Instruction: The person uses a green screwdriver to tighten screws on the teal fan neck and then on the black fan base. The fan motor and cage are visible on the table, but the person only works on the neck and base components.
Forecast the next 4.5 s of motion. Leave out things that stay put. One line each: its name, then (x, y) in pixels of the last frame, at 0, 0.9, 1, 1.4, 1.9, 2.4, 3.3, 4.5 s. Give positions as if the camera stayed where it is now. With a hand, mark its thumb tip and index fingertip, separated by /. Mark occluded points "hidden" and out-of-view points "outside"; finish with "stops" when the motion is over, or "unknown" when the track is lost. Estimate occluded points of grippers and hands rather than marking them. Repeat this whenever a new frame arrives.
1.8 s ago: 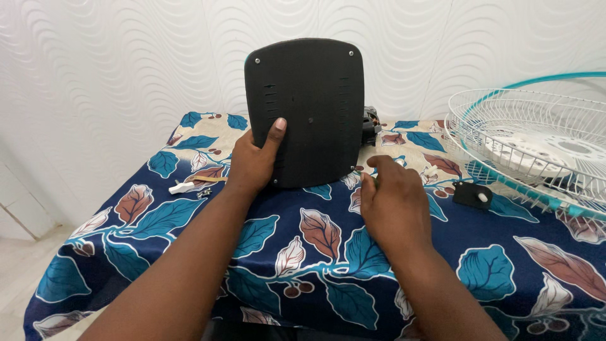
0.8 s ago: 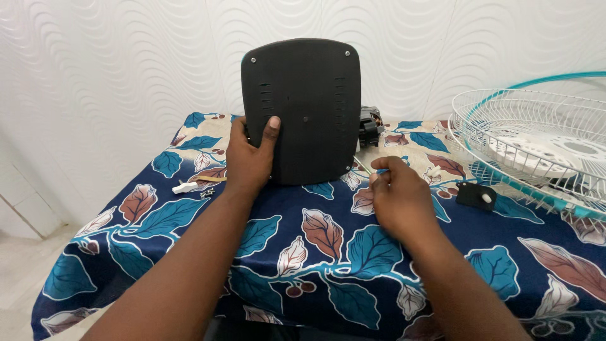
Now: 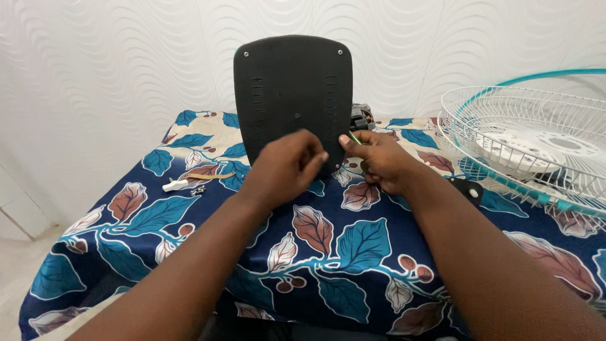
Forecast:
black fan base: (294, 108) (295, 109) (295, 109) (295, 110) (294, 109) (295, 108) (295, 108) (309, 107)
green screwdriver: (358, 141) (358, 142) (359, 141) (358, 141) (357, 141) (357, 141) (358, 142) (372, 123)
left hand: (320, 161)/(313, 156) (342, 161)/(332, 164) (344, 165)/(331, 164) (342, 166)/(332, 165) (342, 167)/(331, 165) (344, 165)/(332, 166) (295, 179)/(283, 178) (288, 125)/(280, 133)
right hand: (343, 138)/(341, 146) (343, 138)/(342, 148) (345, 137)/(343, 148) (344, 137)/(342, 149) (344, 136)/(340, 147) (343, 136)/(340, 146) (343, 138)/(342, 149) (376, 127)/(375, 139)

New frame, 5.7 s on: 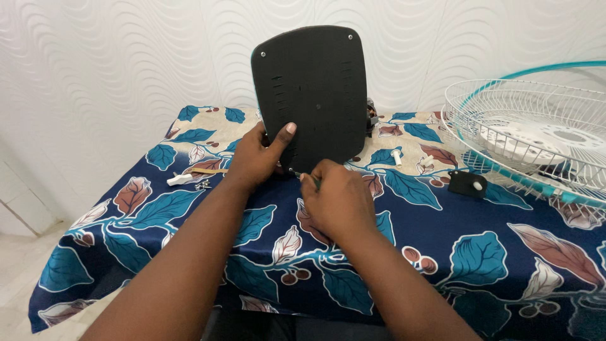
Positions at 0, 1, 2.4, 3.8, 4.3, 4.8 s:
green screwdriver: (313, 182) (302, 181) (310, 181) (311, 183) (297, 175) (299, 175)
right hand: (303, 179)/(315, 186) (305, 189)/(299, 157) (306, 186)/(312, 178) (302, 185)/(310, 183) (300, 182)/(300, 176) (300, 181)/(300, 164)

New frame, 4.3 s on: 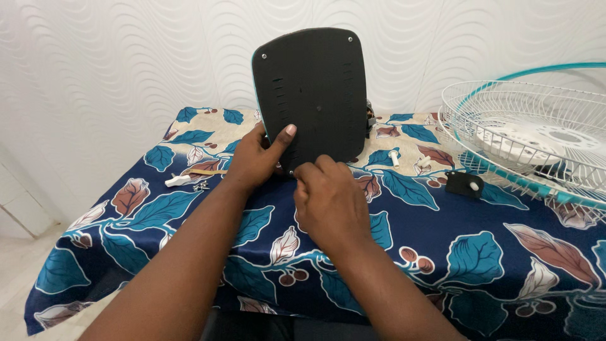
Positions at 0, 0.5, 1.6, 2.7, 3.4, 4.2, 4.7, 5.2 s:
green screwdriver: (295, 175) (297, 175) (310, 178) (300, 176) (307, 182) (370, 125) stops
left hand: (292, 127)/(286, 130) (291, 126)/(286, 131) (291, 127)/(285, 133) (292, 126)/(285, 133) (291, 127)/(285, 134) (293, 126)/(282, 130) (294, 178)/(287, 168) (292, 175)/(284, 171)
right hand: (299, 182)/(298, 176) (299, 181)/(299, 164) (306, 186)/(307, 164) (304, 175)/(309, 161) (305, 190)/(302, 174) (349, 129)/(365, 122) stops

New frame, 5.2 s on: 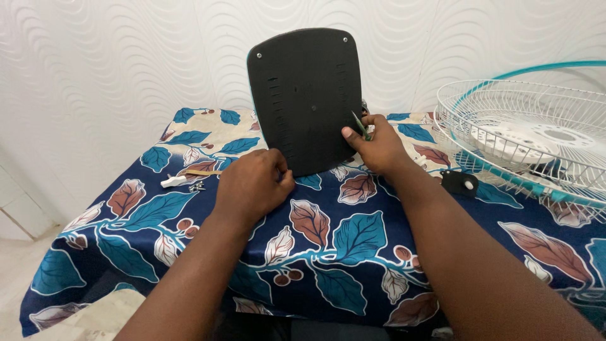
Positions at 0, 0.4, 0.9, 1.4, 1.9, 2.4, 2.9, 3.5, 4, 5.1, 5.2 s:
black fan base: (307, 102) (303, 102) (304, 101) (303, 101) (303, 101) (303, 101) (304, 102) (306, 93) (305, 108) (322, 116) (323, 117)
green screwdriver: (363, 129) (361, 131) (359, 129) (359, 129) (359, 129) (359, 130) (360, 130) (357, 131) (378, 126) (391, 146) (393, 147)
left hand: (288, 177)/(280, 173) (286, 172)/(275, 172) (287, 172)/(276, 168) (287, 173)/(274, 170) (288, 173)/(273, 174) (267, 179)/(259, 180) (243, 150)/(229, 153) (260, 93)/(255, 93) (268, 84)/(249, 74) (288, 111)/(267, 111) (288, 112)/(267, 110)
right hand: (345, 132)/(363, 125) (342, 133)/(361, 125) (343, 133)/(362, 125) (342, 132)/(362, 124) (343, 134)/(363, 125) (343, 133)/(363, 125) (342, 134)/(362, 126) (331, 134)/(341, 139) (347, 125)/(354, 137) (386, 156)/(389, 151) (388, 154)/(397, 138)

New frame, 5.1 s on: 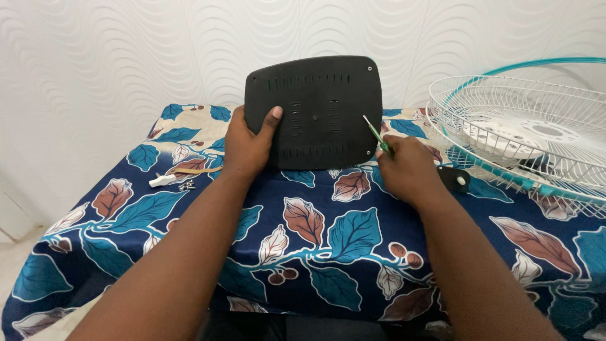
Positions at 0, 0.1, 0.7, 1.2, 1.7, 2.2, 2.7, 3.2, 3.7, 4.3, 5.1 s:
green screwdriver: (383, 143) (385, 144) (393, 167) (376, 160) (392, 166) (391, 168) (388, 170) (386, 169) (386, 170) (376, 162) (383, 171)
right hand: (378, 152)/(381, 148) (380, 151)/(388, 135) (381, 164)/(397, 172) (384, 164)/(395, 181) (381, 166)/(392, 162) (382, 167)/(396, 144) (381, 167)/(396, 141) (376, 166)/(394, 142) (375, 168)/(394, 144) (385, 160)/(399, 138) (380, 176)/(388, 147)

